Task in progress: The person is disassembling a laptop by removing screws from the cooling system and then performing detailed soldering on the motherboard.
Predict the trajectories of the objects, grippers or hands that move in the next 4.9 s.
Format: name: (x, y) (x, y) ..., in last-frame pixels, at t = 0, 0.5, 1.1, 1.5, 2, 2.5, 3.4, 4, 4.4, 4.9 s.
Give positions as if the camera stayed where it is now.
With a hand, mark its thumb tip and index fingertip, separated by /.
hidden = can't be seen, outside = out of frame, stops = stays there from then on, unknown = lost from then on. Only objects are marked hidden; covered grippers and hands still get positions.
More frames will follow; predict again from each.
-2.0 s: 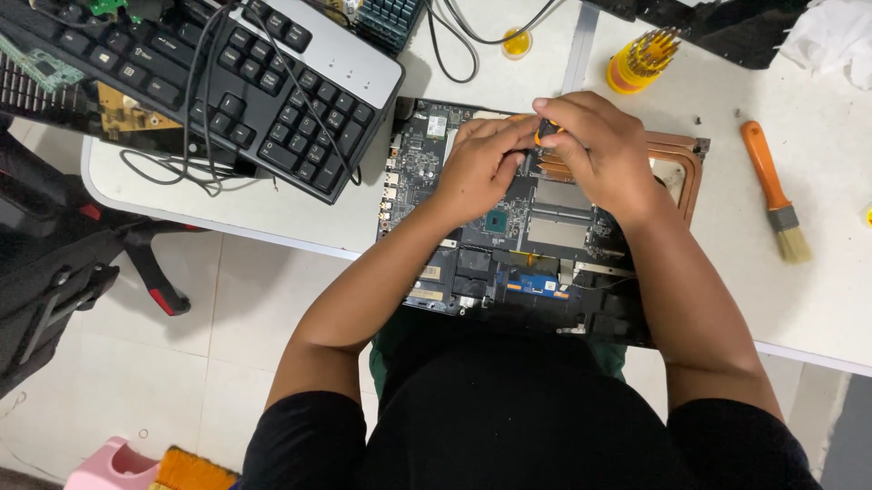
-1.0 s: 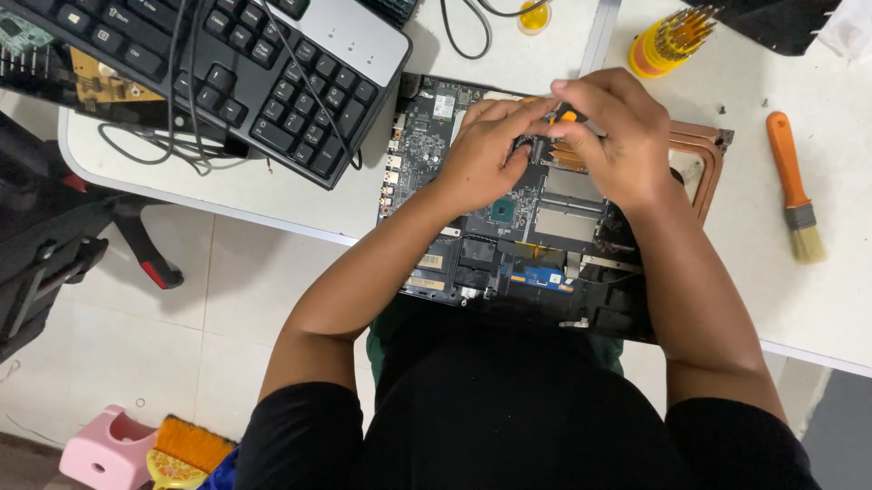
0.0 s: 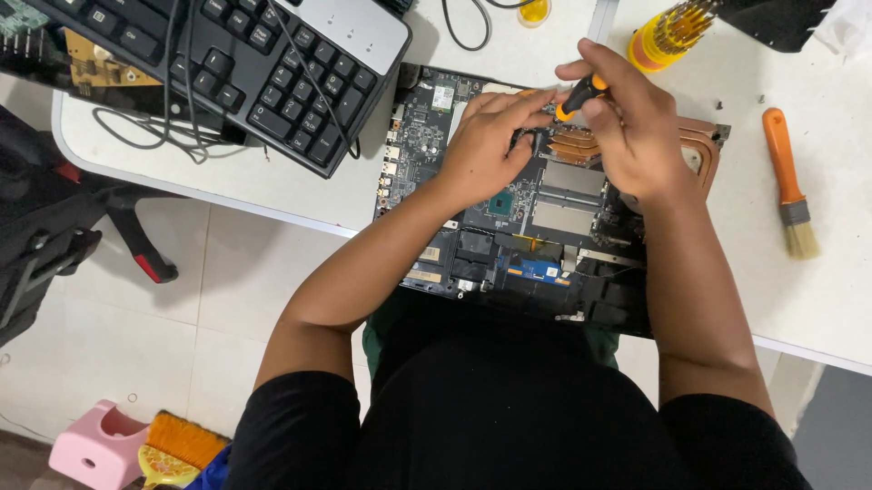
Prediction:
orange and black screwdriver: (578, 98) (591, 106) (563, 96) (563, 104) (562, 106) (573, 97) (571, 96) (577, 104) (575, 94) (579, 99)
left hand: (525, 138)/(552, 89) (548, 121)/(566, 84) (605, 99)/(609, 88) (608, 118)/(608, 103) (599, 109)/(604, 104) (598, 103)/(614, 81) (586, 97)/(599, 99) (601, 118)/(613, 98) (571, 76)/(613, 74) (578, 85)/(618, 84)
right hand: (590, 103)/(583, 49) (558, 105)/(595, 94) (576, 111)/(592, 114) (562, 110)/(578, 110) (562, 110)/(562, 106) (549, 120)/(559, 87) (561, 111)/(564, 100) (566, 115)/(566, 102) (559, 117)/(561, 74) (565, 118)/(570, 108)

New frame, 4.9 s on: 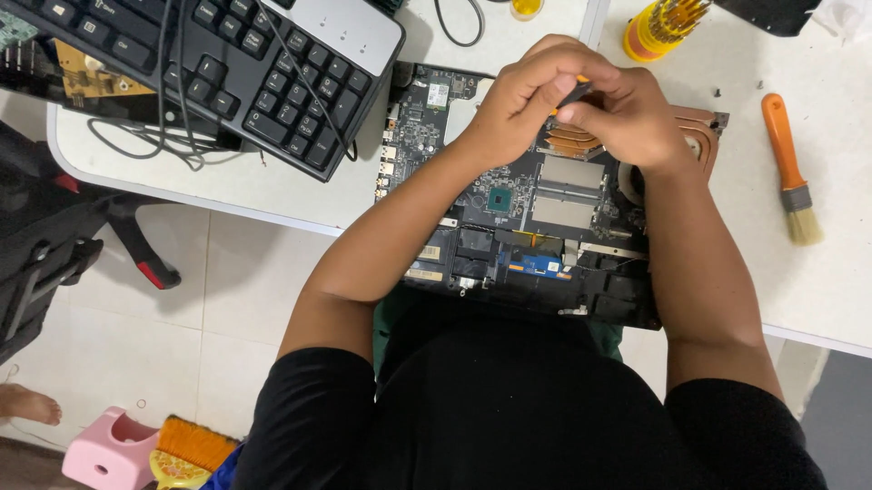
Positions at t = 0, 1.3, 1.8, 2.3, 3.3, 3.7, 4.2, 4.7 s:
left hand: (569, 78)/(610, 74) (593, 104)/(595, 88) (578, 94)/(595, 83) (585, 97)/(600, 79) (593, 101)/(614, 81) (598, 124)/(597, 124) (584, 80)/(603, 73) (578, 82)/(600, 91)
right hand: (559, 111)/(564, 100) (557, 102)/(561, 109) (549, 107)/(540, 67) (557, 106)/(550, 98) (564, 117)/(568, 122) (546, 115)/(555, 114) (561, 107)/(560, 97) (563, 111)/(556, 105)

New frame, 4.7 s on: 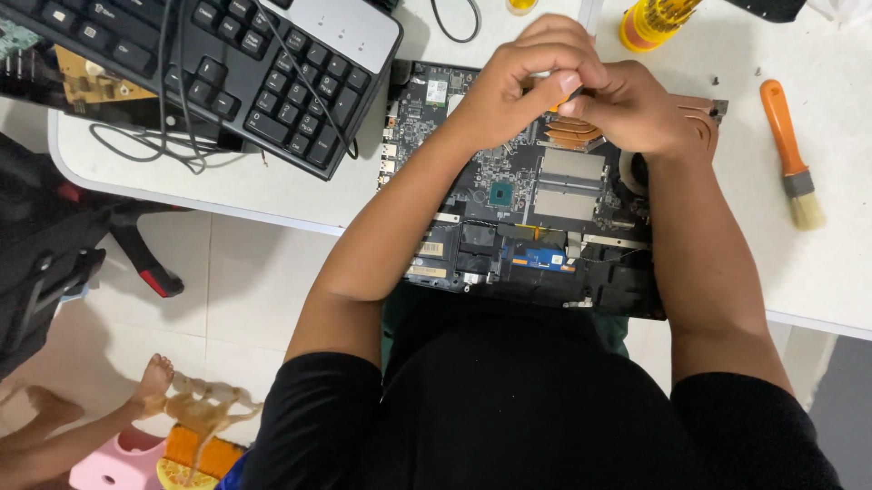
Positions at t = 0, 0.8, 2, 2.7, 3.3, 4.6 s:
orange and black screwdriver: (567, 94) (574, 70) (571, 77) outside (798, 39) (837, 39)
small metal screw: (715, 80) (715, 80) (715, 80) (715, 80) (711, 89) (734, 71)
left hand: (578, 72)/(601, 81) (585, 77)/(605, 47) (583, 86)/(601, 62) (553, 90)/(565, 79) (548, 117)/(565, 74) (584, 142)/(585, 118)
right hand: (562, 105)/(555, 99) (555, 102)/(558, 92) (550, 110)/(578, 116) outside (741, 61)/(776, 46) (798, 38)/(828, 34)

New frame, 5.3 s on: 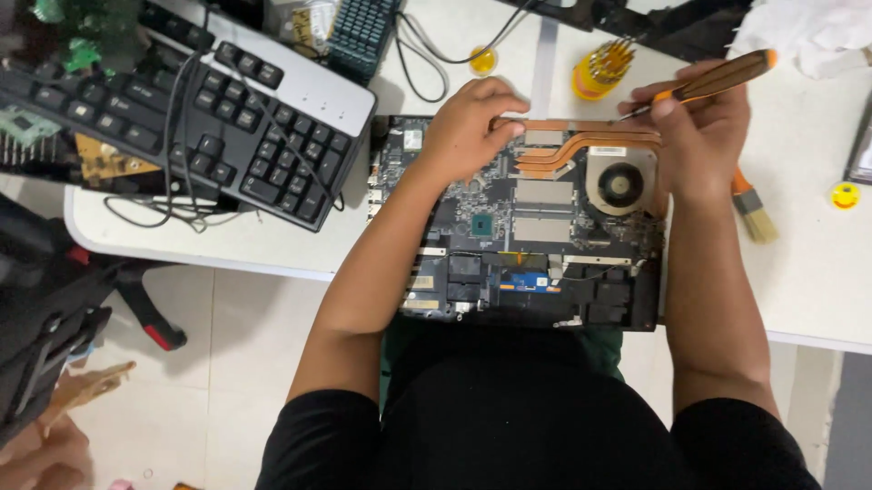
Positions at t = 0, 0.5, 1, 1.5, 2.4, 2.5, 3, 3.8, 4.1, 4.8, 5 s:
orange and black screwdriver: (706, 83) (578, 126) (567, 135) (563, 131) (564, 132) (563, 131) (576, 124) (639, 104) (646, 101) (637, 102) (623, 110)
small metal screw: (612, 122) (520, 169) (511, 172) (508, 173) (514, 170) (513, 170) hidden hidden hidden hidden hidden
left hand: (520, 125)/(527, 108) (505, 175)/(520, 151) (506, 180)/(518, 154) (504, 183)/(512, 170) (511, 184)/(513, 170) (511, 182)/(514, 170) (510, 175)/(512, 172) (505, 166)/(506, 169) (496, 163)/(501, 165) (466, 121)/(468, 124) (458, 117)/(455, 123)
right hand: (660, 98)/(681, 80) (560, 141)/(536, 141) (543, 152)/(541, 147) (543, 145)/(559, 128) (540, 146)/(558, 132) (539, 147)/(558, 128) (555, 133)/(569, 113) (623, 108)/(627, 95) (631, 104)/(637, 90) (615, 105)/(625, 92) (593, 114)/(611, 98)

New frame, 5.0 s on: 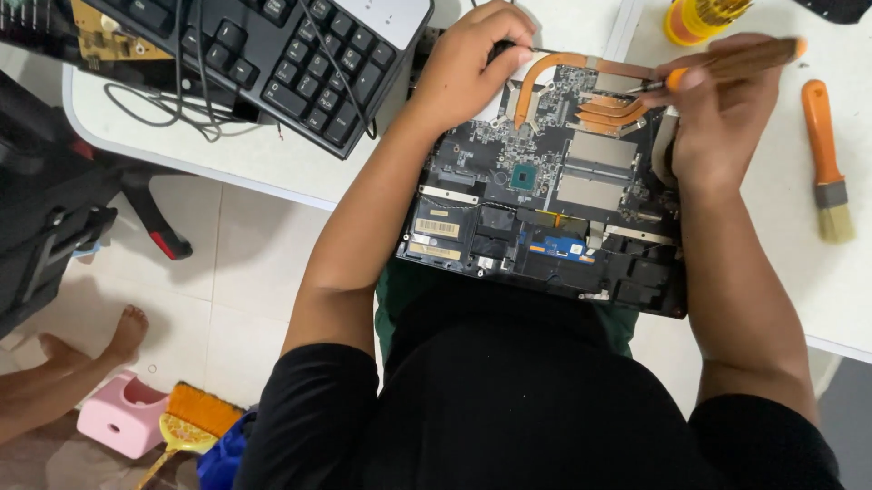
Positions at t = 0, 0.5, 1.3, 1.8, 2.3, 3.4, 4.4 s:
orange and black screwdriver: (726, 65) (612, 124) (604, 124) (593, 134) (560, 111) (541, 124) (548, 121)
left hand: (525, 46)/(519, 54) (553, 110)/(544, 111) (544, 111)/(536, 110) (543, 110)/(534, 109) (549, 106)/(535, 106) (541, 108)/(536, 111) (547, 112)/(552, 101)
right hand: (688, 66)/(714, 48) (578, 136)/(592, 114) (573, 134)/(590, 114) (558, 143)/(572, 121) (538, 140)/(575, 67) (527, 155)/(537, 125) (560, 141)/(549, 92)

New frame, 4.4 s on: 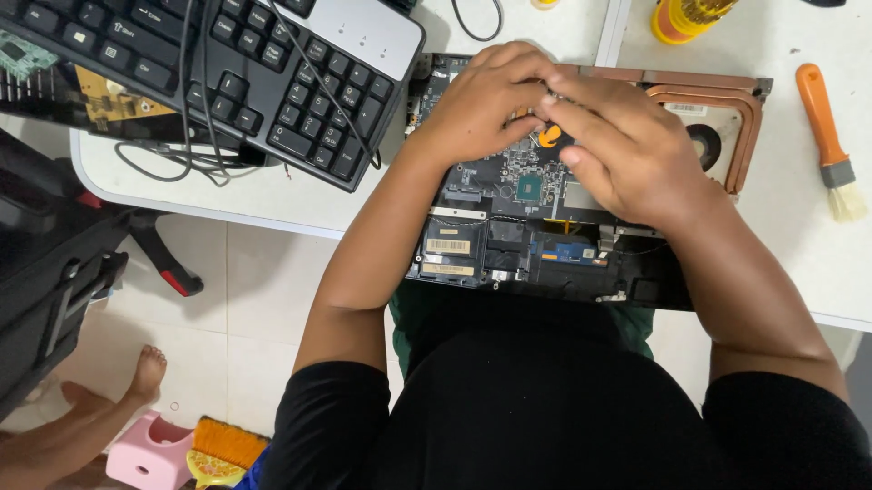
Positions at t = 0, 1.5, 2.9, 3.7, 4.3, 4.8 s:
left hand: (547, 120)/(551, 110) (538, 118)/(537, 120) (541, 122)/(536, 120) (538, 117)/(539, 113) (540, 122)/(536, 120) (538, 121)/(535, 120)
right hand: (566, 151)/(550, 105) (555, 142)/(541, 131) (553, 145)/(552, 120) (563, 149)/(541, 132) (553, 147)/(548, 120) (553, 163)/(561, 122)

